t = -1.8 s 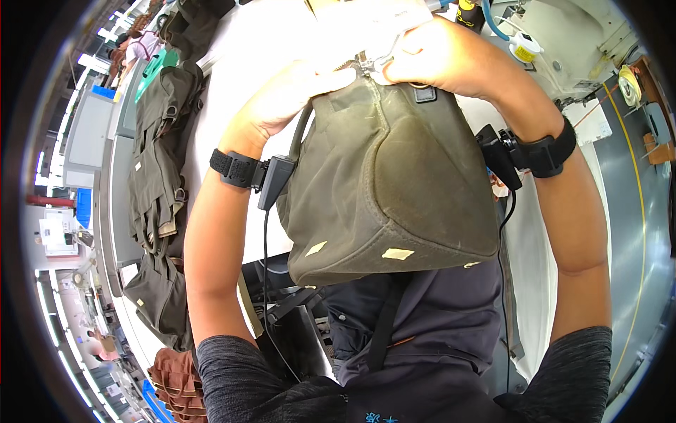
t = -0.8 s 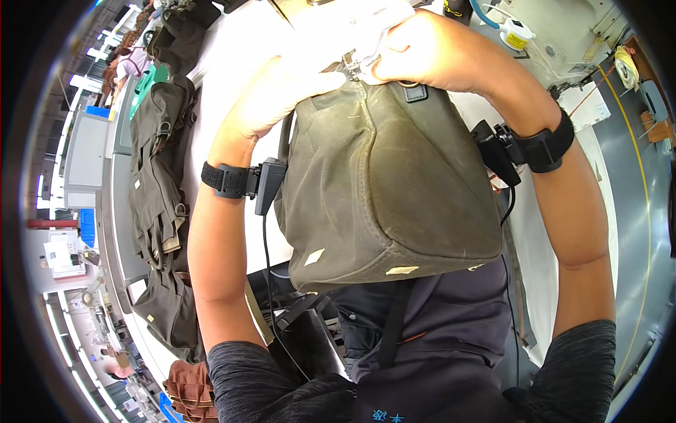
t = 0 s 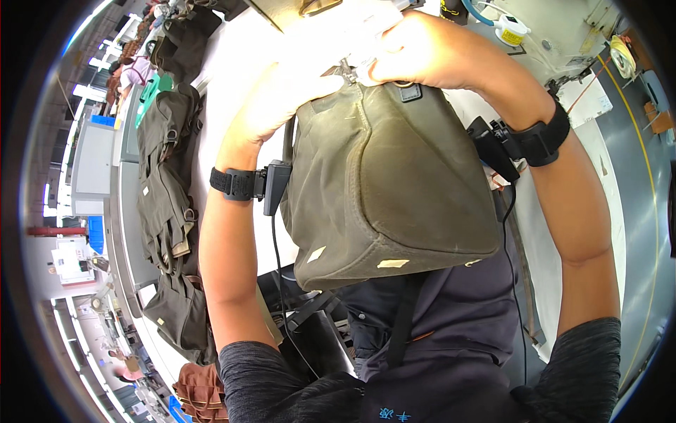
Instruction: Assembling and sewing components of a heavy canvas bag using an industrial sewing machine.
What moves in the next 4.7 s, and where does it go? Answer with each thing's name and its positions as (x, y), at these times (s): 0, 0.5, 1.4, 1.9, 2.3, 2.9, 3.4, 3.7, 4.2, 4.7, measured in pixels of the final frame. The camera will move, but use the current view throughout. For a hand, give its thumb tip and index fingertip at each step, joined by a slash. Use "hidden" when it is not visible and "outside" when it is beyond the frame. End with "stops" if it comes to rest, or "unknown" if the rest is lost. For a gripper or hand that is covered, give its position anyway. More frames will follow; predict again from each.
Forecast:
olive green canvas bag with zipper: (387, 185) (385, 184) (381, 181) (376, 178) (380, 179) (384, 175) (301, 158) (293, 149) (287, 143) (289, 137)
left hand: (339, 84)/(347, 49) (337, 83)/(336, 39) (330, 73)/(332, 67) (338, 82)/(344, 54) (334, 73)/(341, 43) (400, 284)/(355, 161) (212, 206)/(245, 158) (359, 175)/(356, 100) (357, 166)/(359, 102) (353, 161)/(359, 102)
right hand: (369, 81)/(388, 76) (371, 75)/(378, 72) (365, 73)/(371, 70) (373, 80)/(372, 78) (380, 72)/(376, 73) (367, 66)/(367, 64) (362, 123)/(360, 136) (378, 116)/(364, 123) (394, 71)/(373, 121) (372, 79)/(376, 128)

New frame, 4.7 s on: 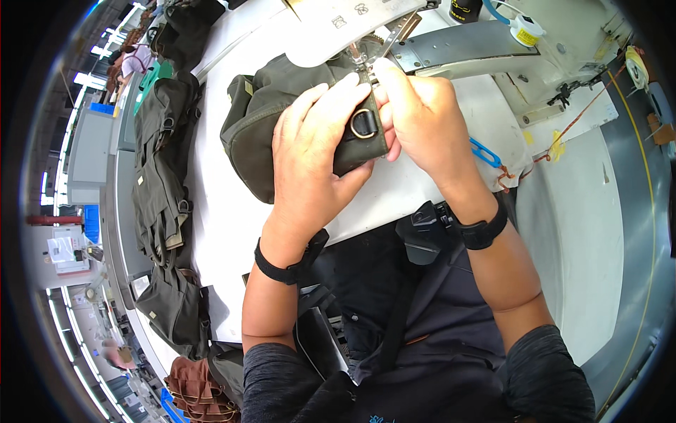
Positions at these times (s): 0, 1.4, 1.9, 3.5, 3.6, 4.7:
olive green canvas bag with zipper: (290, 127) (280, 131) (284, 126) (291, 115) (291, 115) (294, 103)
left hand: (357, 155)/(367, 92) (354, 165)/(367, 94) (361, 158)/(361, 92) (365, 114)/(352, 112) (366, 114)/(352, 112) (342, 85)/(333, 81)
right hand: (382, 69)/(383, 121) (392, 106)/(371, 92) (391, 103)/(370, 97) (389, 115)/(372, 114) (389, 114)/(372, 113) (391, 100)/(379, 105)

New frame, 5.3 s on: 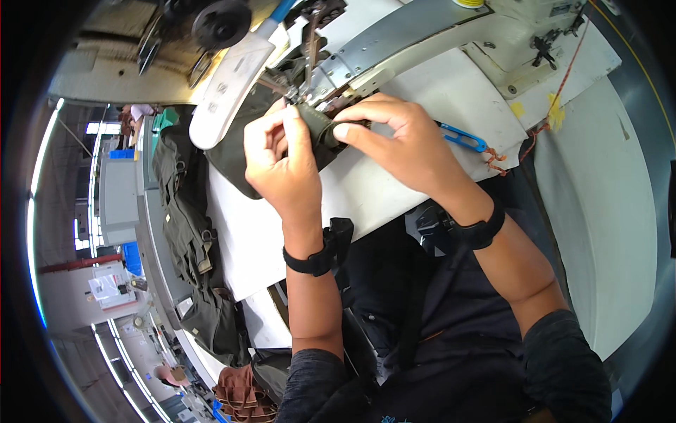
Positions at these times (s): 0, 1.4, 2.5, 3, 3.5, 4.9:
olive green canvas bag with zipper: (264, 137) (251, 147) (268, 128) (258, 130) (252, 120) (254, 174)
left hand: (292, 115)/(287, 114) (325, 154)/(312, 121) (294, 141)/(297, 120) (302, 135)/(302, 119) (317, 133)/(303, 112) (276, 214)/(277, 173)
right hand: (344, 134)/(341, 122) (337, 129)/(328, 119) (354, 129)/(362, 112) (443, 112)/(430, 91) unknown

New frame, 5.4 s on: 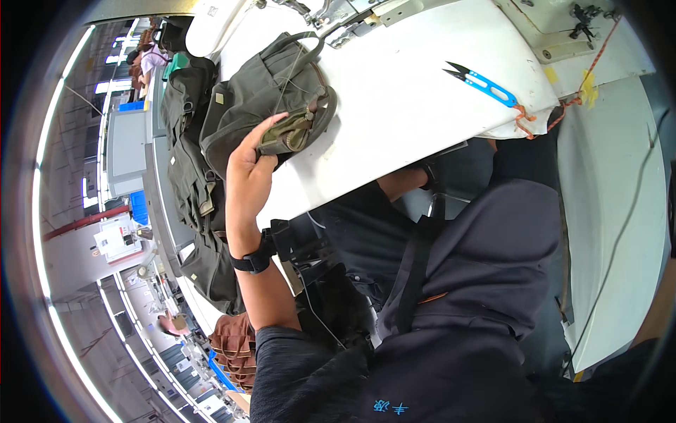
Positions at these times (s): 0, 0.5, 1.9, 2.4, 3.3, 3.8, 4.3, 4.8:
olive green canvas bag with zipper: (264, 104) (270, 112) (272, 124) (273, 127) (274, 118) (273, 125) (275, 128) (282, 157)
blue thread snips: (483, 85) (483, 85) (433, 57) (448, 44) (440, 44) (450, 46) (444, 52) (449, 69)
left hand: (272, 158)/(285, 118) (305, 159)/(299, 122) (319, 171)/(307, 151) (327, 175)/(312, 159) (316, 165)/(300, 150) (327, 171)/(308, 157) (328, 172)/(309, 159) (349, 205)/(327, 185)

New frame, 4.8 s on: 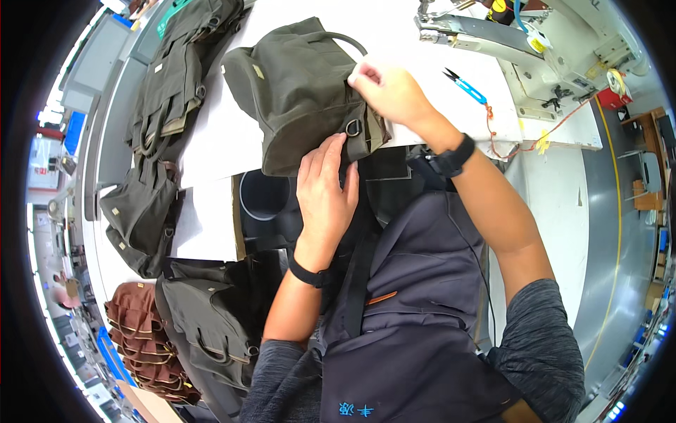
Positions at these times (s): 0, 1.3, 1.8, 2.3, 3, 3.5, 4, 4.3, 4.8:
olive green canvas bag with zipper: (306, 97) (317, 159) (360, 260) (367, 271) (361, 271) (364, 274) (354, 273) (354, 277) (358, 273)
left hand: (349, 164)/(345, 134) (388, 90)/(364, 86) (361, 170)/(338, 180) (374, 196)/(348, 203) (335, 208)/(329, 212) (349, 240)/(350, 212) (352, 228)/(364, 201) (357, 232)/(364, 206) (353, 242)/(361, 208)
right hand: (354, 79)/(359, 83) (442, 106)/(445, 111) (415, 187)/(380, 206) (401, 248)/(433, 250) (478, 216)/(472, 190) (404, 219)/(402, 208) (390, 227)/(384, 216) (397, 203)/(395, 199) (376, 237)/(371, 230)

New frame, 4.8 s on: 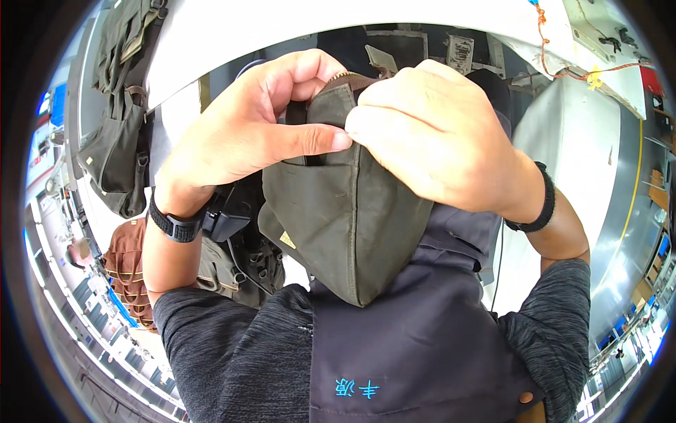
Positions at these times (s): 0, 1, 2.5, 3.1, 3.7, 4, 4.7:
olive green canvas bag with zipper: (346, 196) (333, 140) (321, 127) (281, 207) (346, 162) (328, 117) (370, 183)
left hand: (342, 148)/(356, 98) (345, 218)/(350, 214) (364, 203)/(369, 200) outside/(259, 395) (298, 65)/(320, 22) (284, 44)/(295, 26) (294, 182)/(262, 75)
right hand: (377, 141)/(369, 132) (412, 213)/(378, 178) (363, 174)/(366, 202) (288, 269)/(322, 254) (387, 106)/(382, 57) (382, 59)/(367, 12) (390, 121)/(413, 125)

